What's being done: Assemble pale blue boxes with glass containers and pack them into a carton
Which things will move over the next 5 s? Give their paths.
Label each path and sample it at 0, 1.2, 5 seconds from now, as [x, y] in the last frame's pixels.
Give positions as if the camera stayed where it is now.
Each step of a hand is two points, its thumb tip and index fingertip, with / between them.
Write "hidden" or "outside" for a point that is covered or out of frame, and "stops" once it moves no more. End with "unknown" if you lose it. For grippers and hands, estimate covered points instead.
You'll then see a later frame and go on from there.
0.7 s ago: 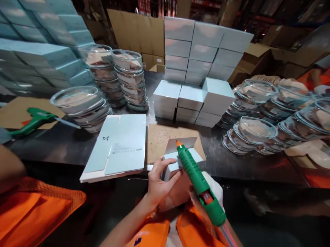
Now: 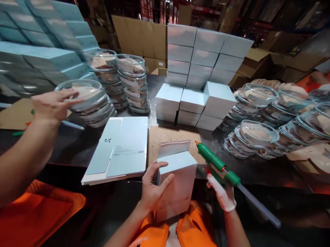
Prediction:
green hot glue gun: [218, 167] [207, 154] [207, 154]
pale blue box: [175, 182] [179, 194] [192, 177]
left hand: [170, 172]/[167, 165] [168, 175]/[165, 173] [172, 192]/[180, 156]
right hand: [206, 168]/[203, 168] [197, 185]/[191, 168] unknown

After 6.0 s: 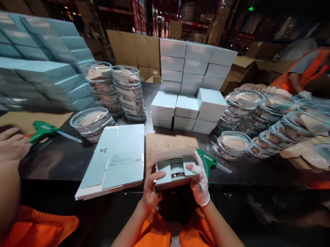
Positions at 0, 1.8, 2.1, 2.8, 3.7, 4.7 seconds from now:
green hot glue gun: [207, 161] hidden [204, 178] [202, 163] stops
pale blue box: [175, 172] [178, 185] [178, 185] [174, 196] [178, 194] [186, 100]
left hand: [162, 191]/[160, 178] [176, 180]/[174, 175] [176, 181]/[172, 175] [166, 183]/[161, 176] [173, 179]/[168, 178] [137, 154]/[127, 144]

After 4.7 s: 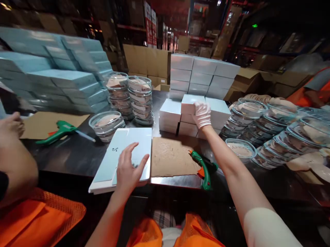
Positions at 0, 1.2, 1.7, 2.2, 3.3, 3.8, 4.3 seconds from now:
green hot glue gun: [204, 167] [204, 167] [204, 167] [204, 167] [204, 188] [206, 180] [204, 164]
pale blue box: [125, 156] [171, 215] [186, 189] [190, 191] [179, 186] [180, 187] [175, 195]
left hand: [146, 154]/[137, 144] [167, 239]/[168, 191] unknown
right hand: [194, 111]/[195, 102] [198, 212]/[178, 225] [201, 198]/[212, 175] [205, 185]/[212, 174] [192, 197]/[195, 197] [198, 191]/[201, 195] [203, 166]/[202, 172]

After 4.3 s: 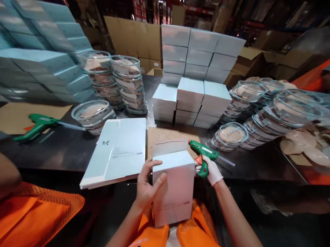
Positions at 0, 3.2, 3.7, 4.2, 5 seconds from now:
green hot glue gun: [203, 154] hidden [205, 174] stops
pale blue box: [173, 187] hidden [182, 159] [185, 162] [176, 164]
glass container set with lids: [232, 135] [227, 162] [260, 151] [185, 152] hidden
right hand: [202, 155]/[200, 161] [260, 181]/[245, 153] [277, 141]/[264, 138] [233, 173]/[210, 147] [190, 158]/[193, 147]

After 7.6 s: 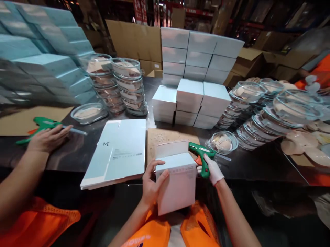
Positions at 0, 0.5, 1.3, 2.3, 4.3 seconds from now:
pale blue box: [176, 182] [182, 191] [173, 172] [165, 90] [165, 90]
pale blue box: [118, 151] [118, 151] [118, 151] [116, 149] [185, 187]
left hand: [166, 170]/[163, 166] [171, 171]/[166, 162] [147, 147]/[149, 150] [106, 143]/[96, 145] [176, 207]/[173, 183]
right hand: [204, 153]/[200, 162] [204, 163]/[191, 159] [186, 196]/[177, 197] [175, 168]/[170, 159] [202, 182]/[201, 169]

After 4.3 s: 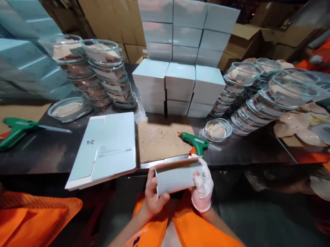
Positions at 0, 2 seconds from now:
pale blue box: [178, 177] [170, 172]
left hand: [167, 198]/[164, 175] [163, 170]/[157, 164]

